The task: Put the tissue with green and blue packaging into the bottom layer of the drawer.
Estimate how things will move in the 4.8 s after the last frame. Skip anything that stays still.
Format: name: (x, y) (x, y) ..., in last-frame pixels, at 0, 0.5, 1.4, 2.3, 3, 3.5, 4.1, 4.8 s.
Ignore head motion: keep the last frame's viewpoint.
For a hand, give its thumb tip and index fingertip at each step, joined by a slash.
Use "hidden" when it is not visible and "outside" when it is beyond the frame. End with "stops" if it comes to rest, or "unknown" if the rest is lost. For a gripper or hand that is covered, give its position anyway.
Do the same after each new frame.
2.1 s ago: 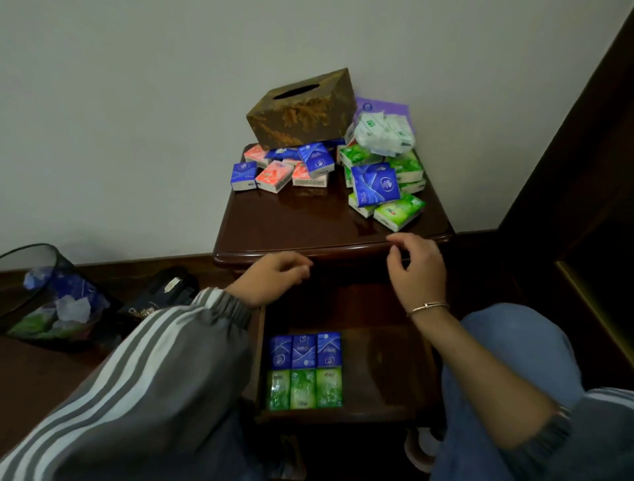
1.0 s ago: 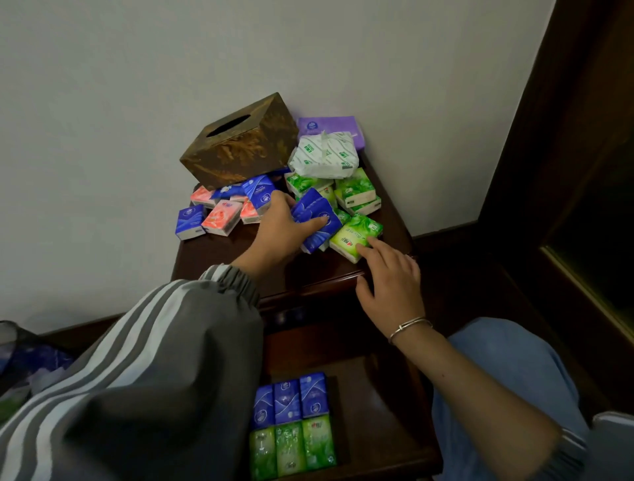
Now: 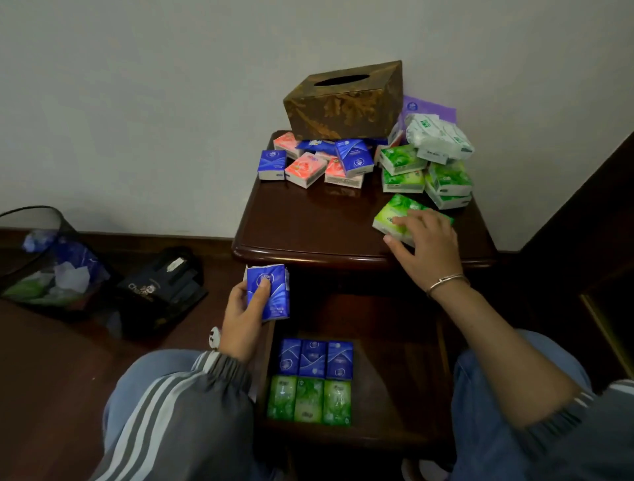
pair of blue tissue packs: (267, 292) (252, 294) (258, 302) (269, 308) (288, 315) (297, 338) (335, 355) (366, 361)
pair of green tissue packs: (406, 218) (409, 227) (392, 231) (367, 394) (365, 405) (363, 397) stops
left hand: (265, 281)/(266, 281) (251, 283)/(249, 282) (258, 290)/(252, 288) (269, 296)/(261, 296) (289, 304)/(280, 303) (301, 327)/(290, 325) (334, 342)/(336, 346) (279, 349)/(271, 356)
right hand: (388, 238)/(397, 222) (414, 259)/(419, 214) (372, 256)/(392, 208) (355, 384)/(364, 350) (360, 367)/(353, 390) (366, 344)/(365, 351) (335, 349)/(335, 338) (364, 363)/(373, 345)

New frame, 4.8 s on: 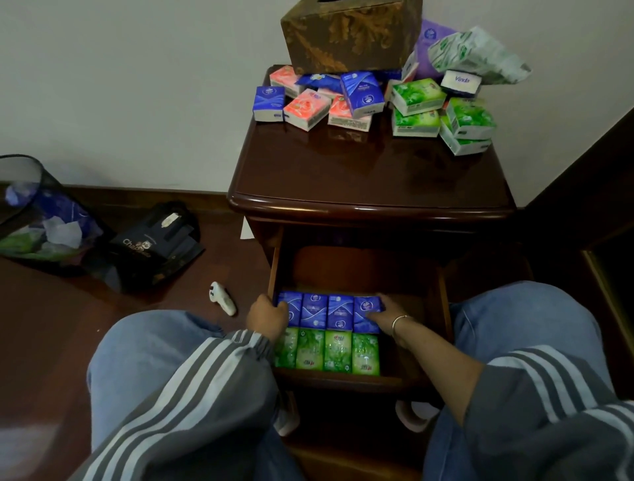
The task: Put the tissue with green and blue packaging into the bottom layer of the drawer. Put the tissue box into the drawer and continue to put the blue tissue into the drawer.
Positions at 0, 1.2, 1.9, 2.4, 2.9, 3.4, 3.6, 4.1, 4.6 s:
white tissue pack with green print: (477, 56) (477, 56) (477, 56) (494, 40) (305, 170) (290, 169) stops
pair of green tissue packs: (416, 106) (416, 106) (416, 106) (416, 106) (416, 106) (416, 106) (416, 106) (426, 116) (425, 129)
left hand: (280, 302)/(272, 309) (243, 247)/(254, 235) (479, 1)/(448, 54) (462, 35)/(464, 37) (264, 165)/(275, 165) (361, 128)/(358, 102) (417, 117)/(419, 79) (432, 135)/(419, 102) (423, 150)/(416, 105)
right hand: (365, 315)/(374, 298) (467, 204)/(463, 188) (475, 178)/(509, 168) (476, 181)/(507, 168) (478, 181)/(506, 168) (467, 139)/(499, 116) (450, 144)/(488, 106) (451, 144)/(480, 126) (460, 150)/(483, 127)

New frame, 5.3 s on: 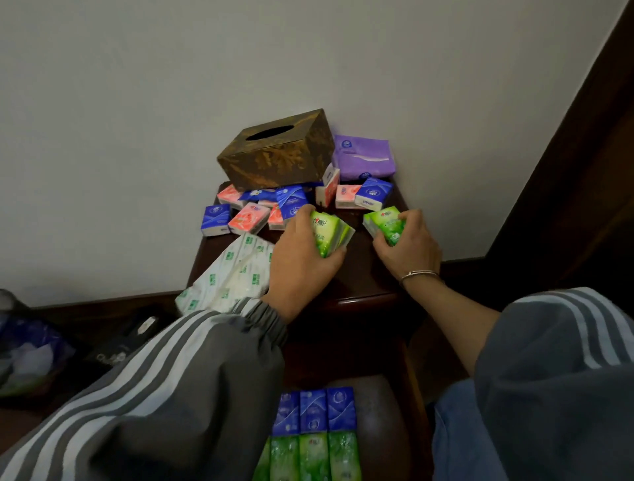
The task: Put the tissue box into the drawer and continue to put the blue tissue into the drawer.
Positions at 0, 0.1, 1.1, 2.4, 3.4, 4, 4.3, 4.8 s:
pair of green tissue packs: (385, 224) (386, 224) (374, 421) (374, 448) stops
pair of green tissue packs: (331, 233) (317, 251) (277, 392) (294, 402) (397, 429) (405, 451) stops
left hand: (345, 245)/(313, 203) (335, 263)/(301, 218) (293, 398)/(261, 374) (312, 411)/(276, 377) (310, 451)/(300, 410) (305, 459)/(301, 418) (305, 459)/(301, 418) (305, 452)/(301, 415)
right hand: (378, 232)/(401, 220) (377, 237)/(401, 222) (364, 437)/(382, 407) (334, 386)/(333, 396) (379, 411)/(400, 398) (398, 437)/(394, 421) (397, 447)/(390, 428) (391, 440)/(381, 421)

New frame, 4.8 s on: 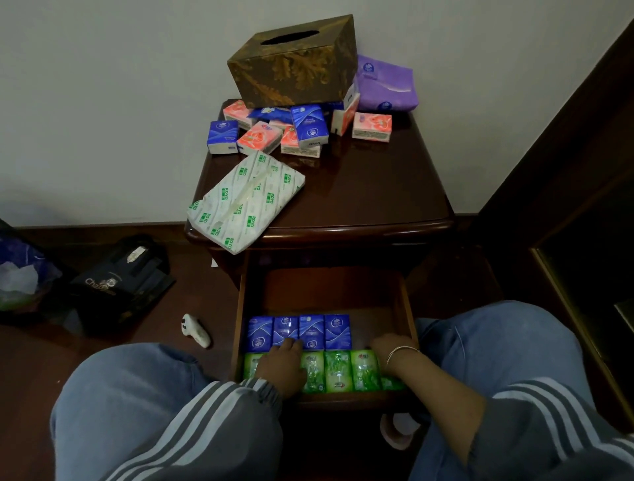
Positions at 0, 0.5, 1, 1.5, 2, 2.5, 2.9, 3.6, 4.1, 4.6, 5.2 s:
blue pocket tissue pack: (223, 137) (223, 137) (225, 141) (259, 118) (497, 208) (486, 277) (453, 280) (451, 289) (439, 293) (432, 296) (485, 275)
blue pocket tissue pack: (309, 125) (309, 125) (308, 126) (342, 115) (508, 204) (493, 276) (459, 279) (457, 289) (444, 292) (437, 296) (492, 274)
blue pocket tissue pack: (473, 322) (473, 322) (473, 322) (473, 322) (473, 322) (473, 322) (457, 324) (459, 316) (442, 327) (443, 329) (553, 301)
left hand: (304, 367)/(300, 338) (249, 141)/(254, 134) (232, 137)/(209, 144) (271, 117)/(260, 105) (536, 196)/(522, 198) (516, 275)/(495, 266) (475, 276)/(458, 271) (475, 287)/(458, 282) (459, 289)/(445, 283) (452, 293)/(437, 287) (514, 274)/(499, 266)
right hand: (383, 361)/(373, 347) (331, 192)/(329, 182) (294, 132)/(323, 120) (339, 117)/(352, 108) (554, 206)/(542, 192) (527, 328)/(528, 322) (446, 340)/(463, 319) (467, 334)/(472, 329) (457, 339)/(455, 335) (439, 342)/(431, 325) (524, 304)/(553, 295)

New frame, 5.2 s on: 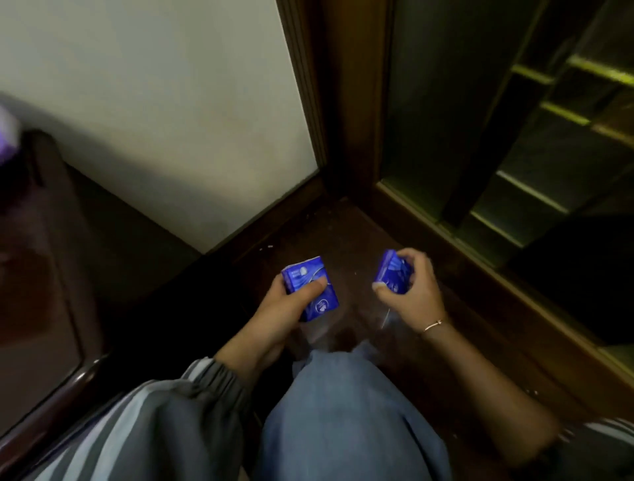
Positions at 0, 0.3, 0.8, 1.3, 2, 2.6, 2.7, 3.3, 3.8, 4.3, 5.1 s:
blue pocket tissue pack: (306, 292) (294, 282) outside outside outside outside outside hidden outside outside outside
blue pocket tissue pack: (311, 288) (301, 271) outside outside outside outside outside hidden outside outside outside
blue pocket tissue pack: (393, 272) (360, 265) outside outside outside outside outside outside outside outside outside
left hand: (325, 281)/(313, 271) (322, 252)/(343, 242) unknown
right hand: (373, 289)/(395, 257) (334, 317)/(339, 206) outside outside outside outside unknown

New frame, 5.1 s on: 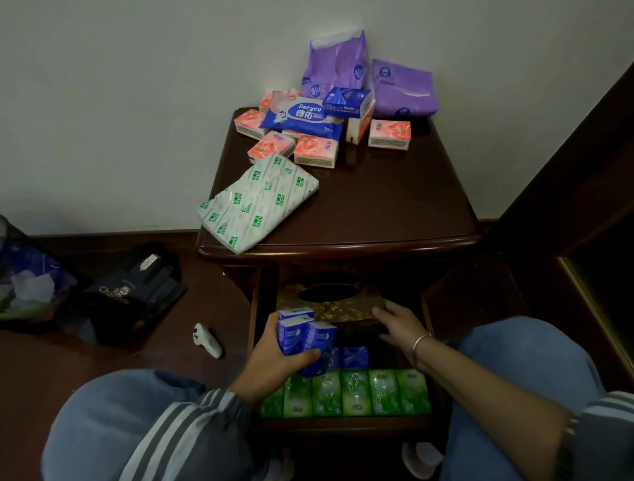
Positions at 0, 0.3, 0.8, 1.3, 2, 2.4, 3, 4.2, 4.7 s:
blue pocket tissue pack: (293, 325) (281, 312) (261, 323) (276, 313) (262, 333) (258, 332) (308, 334) (299, 330) (315, 333)
blue pocket tissue pack: (295, 334) (284, 321) (267, 328) (279, 320) (266, 338) (263, 338) (312, 337) (387, 344) (379, 349)
blue pocket tissue pack: (318, 347) (305, 330) (290, 329) (300, 328) (287, 345) (282, 343) (342, 336) (388, 340) (379, 346)
brown patterned tissue box: (329, 305) (328, 313) (318, 312) (314, 301) (306, 302) stops
left hand: (319, 352)/(298, 311) (306, 333)/(284, 300) (291, 328)/(269, 312) (299, 330)/(280, 297) (287, 349)/(264, 327) (285, 344)/(265, 326) (332, 331)/(322, 318) (304, 316)/(294, 311) (314, 324)/(314, 319)
right hand: (374, 307)/(368, 301) (358, 302)/(358, 299) (357, 299)/(358, 298) (353, 297)/(360, 285) (336, 300)/(350, 298) (340, 309)/(347, 306) (342, 329)/(335, 325) (384, 342)/(389, 331) (372, 352)/(380, 348)

